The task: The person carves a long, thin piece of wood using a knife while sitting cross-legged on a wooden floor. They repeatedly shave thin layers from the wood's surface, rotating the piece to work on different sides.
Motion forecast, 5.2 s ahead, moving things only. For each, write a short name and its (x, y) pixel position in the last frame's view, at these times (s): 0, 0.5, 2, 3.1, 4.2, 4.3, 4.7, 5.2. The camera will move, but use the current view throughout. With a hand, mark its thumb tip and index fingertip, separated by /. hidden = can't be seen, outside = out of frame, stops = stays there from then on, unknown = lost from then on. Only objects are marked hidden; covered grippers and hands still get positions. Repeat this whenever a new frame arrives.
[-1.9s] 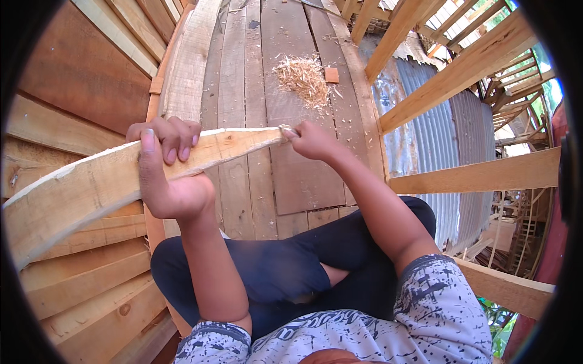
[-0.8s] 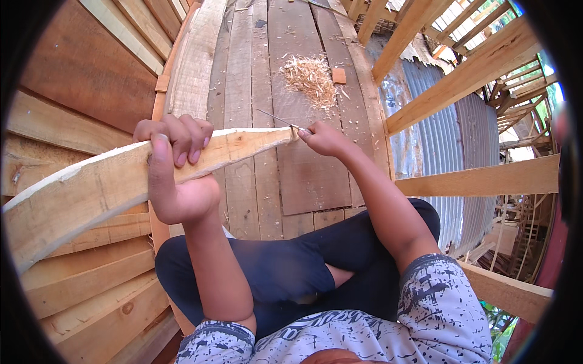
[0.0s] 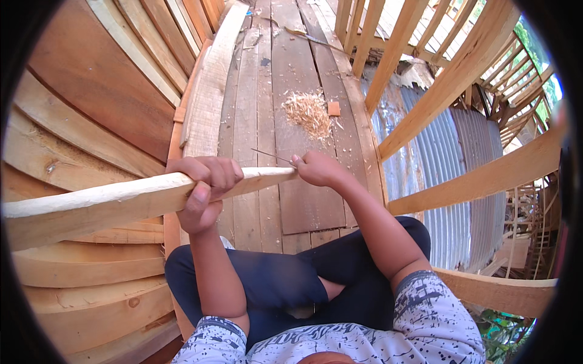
long pale tapered piece of wood: (169, 193) (195, 213) (182, 194) (178, 190) (184, 188) (184, 187) (164, 189) (166, 191)
carving knife: (284, 160) (334, 112) hidden hidden hidden hidden (276, 134) (264, 148)
left hand: (206, 190)/(205, 186) (245, 191)/(238, 190) (207, 167)/(214, 168) (176, 173)/(192, 175) (208, 173)/(205, 181) (209, 172)/(206, 178) (190, 170)/(191, 179) (195, 184)/(196, 183)
right hand: (293, 159)/(305, 172) (325, 114)/(332, 132) (273, 250)/(288, 262) (280, 244)/(291, 256) unknown

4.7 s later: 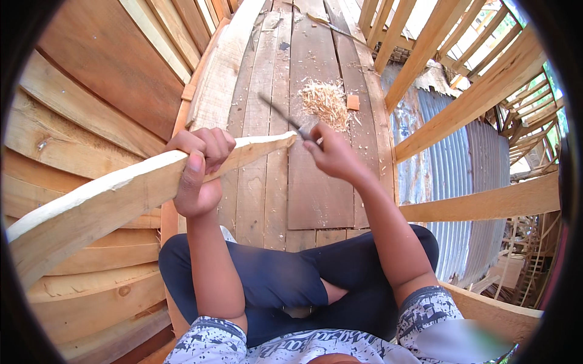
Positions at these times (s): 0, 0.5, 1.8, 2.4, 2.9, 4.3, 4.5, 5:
long pale tapered piece of wood: (164, 177) (166, 179) (181, 184) (175, 180) (169, 173) (187, 187) stops
carving knife: (293, 124) (278, 136) (306, 143) (264, 137) (294, 142) (313, 143) (266, 146) (315, 140)
left hand: (197, 157)/(197, 167) (202, 174)/(202, 172) (223, 196)/(212, 187) (208, 186)/(204, 177) (198, 164)/(197, 167) (212, 211)/(215, 197) (215, 213)/(213, 200) (212, 212)/(207, 195)
right hand: (308, 143)/(313, 140) (290, 147)/(296, 158) (308, 145)/(315, 154) (278, 150)/(282, 161) (296, 148)/(302, 155) (303, 150)/(311, 158) (292, 152)/(302, 161) (311, 147)/(317, 155)

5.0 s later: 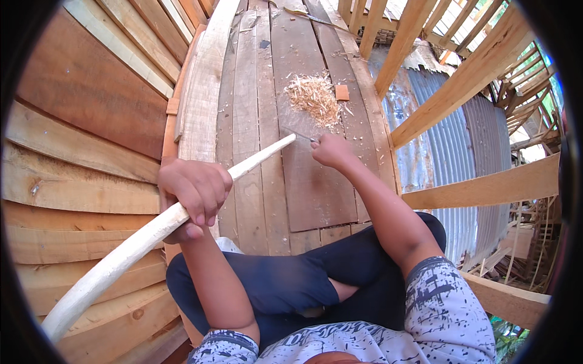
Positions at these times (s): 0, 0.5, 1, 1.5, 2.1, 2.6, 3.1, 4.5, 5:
long pale tapered piece of wood: (173, 218) (164, 213) (167, 214) (169, 208) (168, 209) (172, 206) (177, 215) (174, 216) (169, 213)
carving knife: (306, 137) (248, 143) (267, 133) (291, 130) (285, 130) (296, 130) (285, 134) (272, 135) (278, 135)
left hand: (202, 240)/(196, 221) (202, 214)/(191, 199) (199, 207)/(197, 199) (202, 190)/(204, 190) (198, 192)/(199, 190) (206, 188)/(205, 186) (217, 204)/(214, 195) (210, 207)/(204, 198) (206, 207)/(199, 197)
right hand: (303, 145)/(310, 152) (271, 148)/(280, 161) (277, 137)/(284, 151) (304, 136)/(311, 149) (300, 136)/(307, 144) (308, 135)/(316, 156) (301, 138)/(311, 154) (289, 145)/(295, 165) (290, 143)/(297, 163)

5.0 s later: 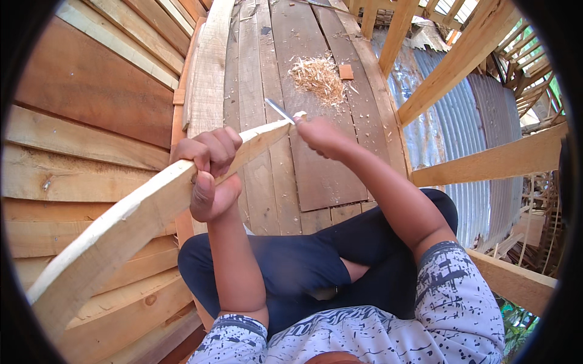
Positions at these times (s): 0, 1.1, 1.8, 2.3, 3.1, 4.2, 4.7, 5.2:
carving knife: (284, 114) (279, 110) (288, 110) (287, 112) (261, 119) (282, 114) (281, 119) (295, 115)
left hand: (208, 178)/(203, 171) (215, 173)/(207, 169) (216, 170)/(210, 167) (212, 172)/(204, 169) (212, 171)/(203, 169) (221, 187)/(208, 174) stops
right hand: (297, 121)/(305, 141) (289, 116)/(295, 138) (294, 126)/(297, 140) (297, 129)/(297, 139) (280, 131)/(285, 145) (297, 127)/(301, 139) (297, 132)/(303, 138) (302, 128)/(306, 140)

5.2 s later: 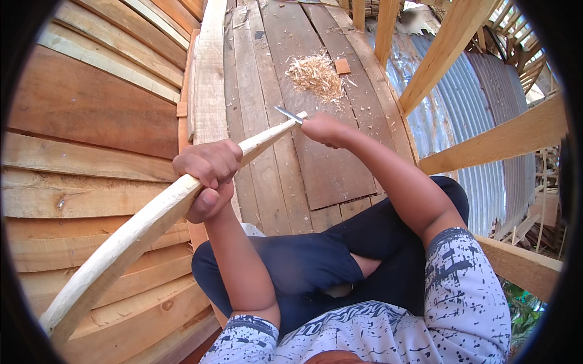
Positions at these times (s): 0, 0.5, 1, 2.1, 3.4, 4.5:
long pale tapered piece of wood: (180, 196) (181, 196) (180, 197) (187, 196) (169, 202) (161, 190)
carving knife: (292, 116) (289, 118) (279, 120) (299, 118) (278, 119) (298, 65)
left hand: (215, 197)/(209, 187) (214, 196)/(209, 188) (214, 194)/(210, 186) (225, 189)/(219, 186) (239, 175)/(235, 173) (221, 165)/(221, 167)
right hand: (301, 128)/(306, 140) (300, 132)/(306, 141) (292, 129)/(303, 145) (304, 132)/(312, 144) (287, 123)/(315, 138) (309, 77)/(333, 106)

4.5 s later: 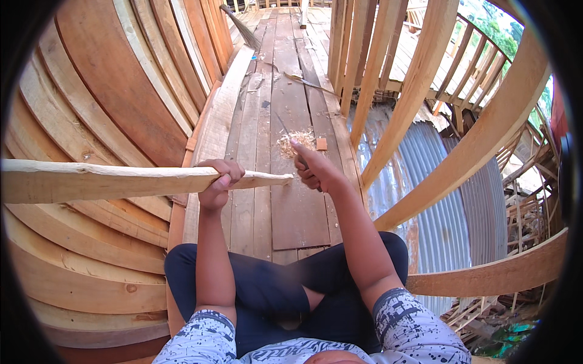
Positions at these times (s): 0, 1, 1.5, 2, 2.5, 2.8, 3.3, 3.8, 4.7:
long pale tapered piece of wood: (182, 180) (219, 197) (241, 194) (236, 205) (242, 220) (270, 218) (275, 205) (284, 216) (272, 222)
carving knife: (289, 135) (301, 157) (313, 153) (320, 152) (333, 150) (340, 143) (330, 140) (314, 135) (293, 164)
left hand: (227, 179)/(225, 181) (259, 181)/(257, 185) (294, 178)/(284, 166) (305, 258)/(305, 213) (240, 248)/(232, 223) (273, 245)/(259, 239) (276, 199)/(292, 215) (276, 224)/(290, 231) (264, 227)/(274, 242)
right hand: (294, 144)/(306, 167) (280, 155)/(277, 171) (293, 150)/(289, 159) (298, 153)/(298, 161) (309, 152)/(309, 160) (317, 149)/(322, 156) (308, 149)/(309, 157) (322, 151)/(326, 154) (304, 167)/(315, 181)

